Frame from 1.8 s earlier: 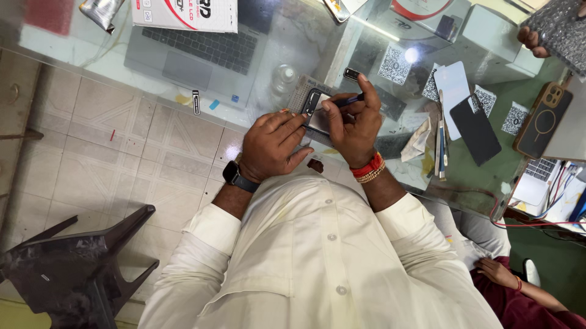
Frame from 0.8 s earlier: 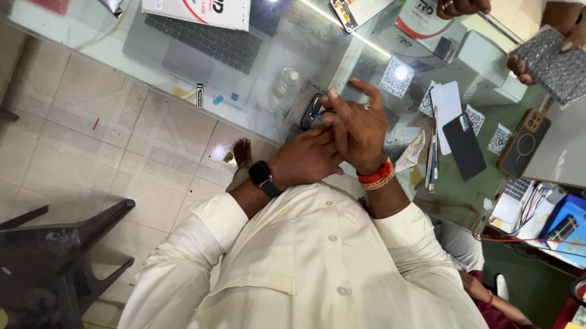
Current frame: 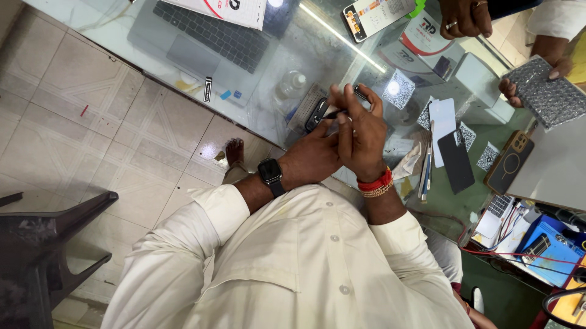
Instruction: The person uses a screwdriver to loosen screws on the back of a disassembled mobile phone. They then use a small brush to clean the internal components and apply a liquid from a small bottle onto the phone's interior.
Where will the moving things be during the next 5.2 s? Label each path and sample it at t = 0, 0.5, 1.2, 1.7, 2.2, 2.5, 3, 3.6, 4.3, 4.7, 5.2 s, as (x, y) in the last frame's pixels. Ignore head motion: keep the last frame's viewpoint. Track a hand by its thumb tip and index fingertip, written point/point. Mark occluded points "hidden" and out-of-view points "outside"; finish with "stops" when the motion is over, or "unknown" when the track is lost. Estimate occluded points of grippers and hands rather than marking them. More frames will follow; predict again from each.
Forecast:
small dark blue precision screwdriver: (337, 113) (337, 112) (336, 113) (335, 114) (335, 115) (337, 110) (336, 114) hidden hidden hidden (403, 135)
left hand: (337, 159)/(342, 151) (336, 158)/(339, 151) (335, 159)/(336, 153) (336, 157)/(341, 149) (339, 158)/(344, 151) (339, 158)/(348, 146) (336, 160)/(339, 151) (327, 158)/(336, 147) (332, 155)/(350, 131) (329, 156)/(346, 134) (330, 155)/(358, 148)
right hand: (341, 112)/(347, 86) (334, 117)/(347, 89) (322, 117)/(337, 97) (330, 116)/(336, 92) (327, 122)/(338, 94) (333, 122)/(343, 92) (323, 119)/(337, 92) (311, 120)/(320, 91) (311, 119)/(307, 98) (317, 121)/(319, 94) (391, 136)/(438, 126)

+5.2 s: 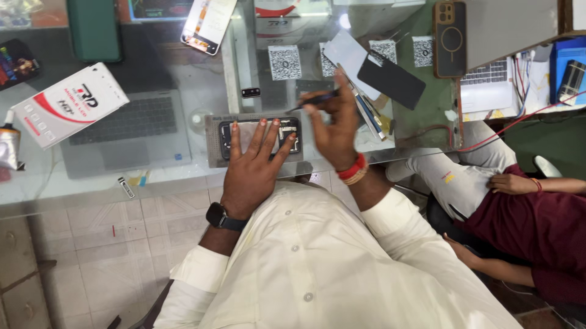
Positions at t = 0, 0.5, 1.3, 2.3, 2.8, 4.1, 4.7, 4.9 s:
small dark blue precision screwdriver: (314, 101) (345, 107) (352, 112) (348, 116) (331, 132) (326, 139) (323, 140) (312, 146)
left hand: (274, 158)/(291, 136) (289, 182)/(292, 136) (293, 186)/(288, 138) (298, 189)/(288, 137) (298, 188)/(281, 146) (300, 191)/(292, 152) stops
right hand: (307, 108)/(335, 72) (339, 110)/(372, 83) (345, 116)/(380, 90) (341, 120)/(373, 92) (321, 139)/(348, 109) (317, 144)/(339, 115) (315, 145)/(336, 118) (308, 150)/(314, 130)

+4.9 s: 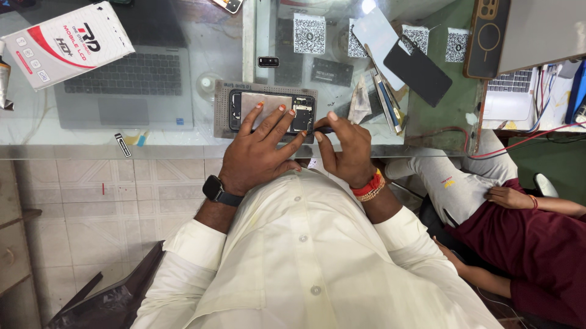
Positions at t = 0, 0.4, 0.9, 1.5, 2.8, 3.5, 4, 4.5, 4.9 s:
left hand: (303, 172)/(303, 135) (301, 171)/(303, 135) (303, 172)/(304, 135) (301, 172)/(304, 135) (300, 168)/(301, 134) (293, 145)/(300, 132) stops
right hand: (319, 133)/(331, 112) (317, 133)/(323, 117) (328, 133)/(342, 115) (323, 133)/(336, 117) (314, 137)/(321, 119) (319, 137)/(322, 118) (312, 139)/(323, 111) stops

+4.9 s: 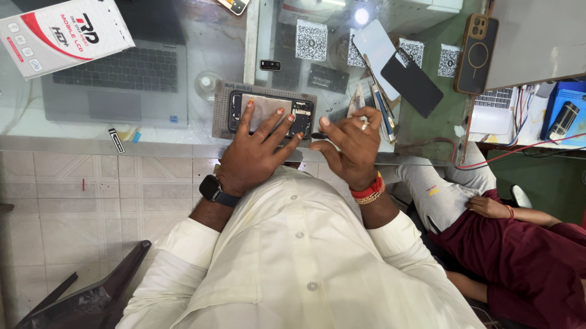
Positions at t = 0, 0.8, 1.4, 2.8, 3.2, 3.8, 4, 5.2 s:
small dark blue precision screwdriver: (321, 136) (322, 143) (319, 141) (324, 135) (334, 132) (342, 128) (338, 131) (366, 102)
right hand: (312, 142)/(321, 119) (315, 145)/(327, 132) (320, 143)/(326, 131) (316, 145)/(331, 122) (329, 134)/(353, 108) (344, 135)/(347, 115) (335, 136)/(335, 120) (358, 103)/(394, 82)

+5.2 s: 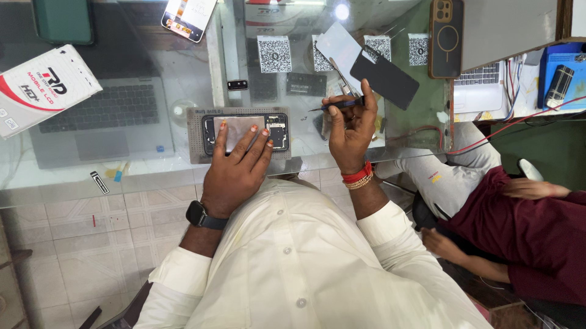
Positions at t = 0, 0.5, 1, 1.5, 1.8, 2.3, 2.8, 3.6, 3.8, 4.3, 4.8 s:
small dark blue precision screwdriver: (341, 104) (338, 111) (302, 136) (300, 137) (299, 137) (297, 139) (299, 140) (294, 146) (294, 146) (289, 153) (278, 150)
left hand: (265, 158)/(270, 144) (265, 165)/(268, 145) (276, 178)/(265, 155) (276, 176)/(267, 153) stops
right hand: (334, 107)/(365, 80) (332, 113)/(365, 87) (295, 142)/(316, 115) unknown

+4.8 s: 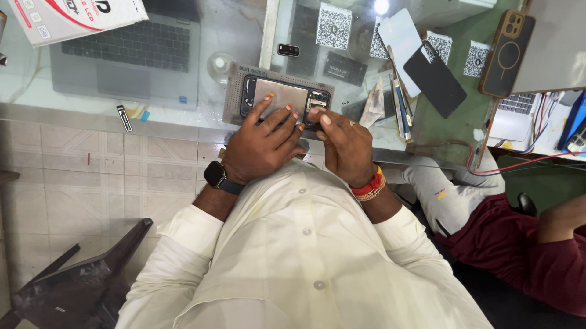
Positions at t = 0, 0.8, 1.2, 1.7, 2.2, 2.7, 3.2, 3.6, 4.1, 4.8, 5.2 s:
small dark blue precision screwdriver: (317, 128) (314, 128) (316, 128) (323, 125) (322, 127) (322, 129) (313, 127) (314, 128) (318, 126) (319, 124) (394, 101)
left hand: (303, 151)/(300, 128) (302, 160)/(301, 130) (294, 133)/(300, 113) (296, 128)/(301, 106) (297, 128)/(302, 105) (295, 128)/(300, 104) (297, 129)/(301, 104) (296, 127)/(300, 104) (294, 128)/(299, 103) (294, 128)/(299, 103) (288, 128)/(295, 106)
right hand: (318, 129)/(325, 116) (315, 132)/(319, 116) (317, 132)/(323, 113) (320, 130)/(328, 110) (314, 133)/(323, 111) (311, 135)/(324, 112) (315, 129)/(320, 116) (309, 133)/(316, 116) (313, 129)/(319, 114) (312, 134)/(324, 107) (383, 102)/(437, 83)

